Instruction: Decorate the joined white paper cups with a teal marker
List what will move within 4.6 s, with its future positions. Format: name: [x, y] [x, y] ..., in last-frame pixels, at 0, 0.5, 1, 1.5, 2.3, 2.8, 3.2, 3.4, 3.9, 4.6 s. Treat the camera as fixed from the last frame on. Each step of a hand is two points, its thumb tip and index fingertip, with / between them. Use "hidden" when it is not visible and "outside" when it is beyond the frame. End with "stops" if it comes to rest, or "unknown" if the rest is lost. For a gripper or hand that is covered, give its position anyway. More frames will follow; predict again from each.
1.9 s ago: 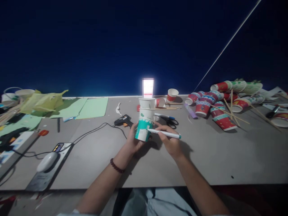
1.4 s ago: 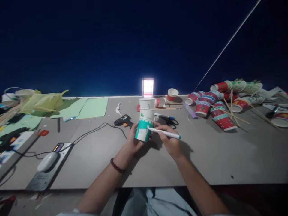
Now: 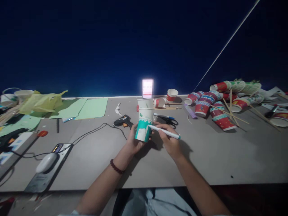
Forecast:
right hand: [159, 130]/[156, 128] [158, 131]/[155, 130] [157, 132]/[155, 132] [157, 132]/[155, 132] [159, 132]/[156, 131] [158, 132]/[156, 132] [158, 132]/[155, 131] [156, 135]/[154, 136] [155, 134]/[153, 135] [157, 133]/[155, 132]

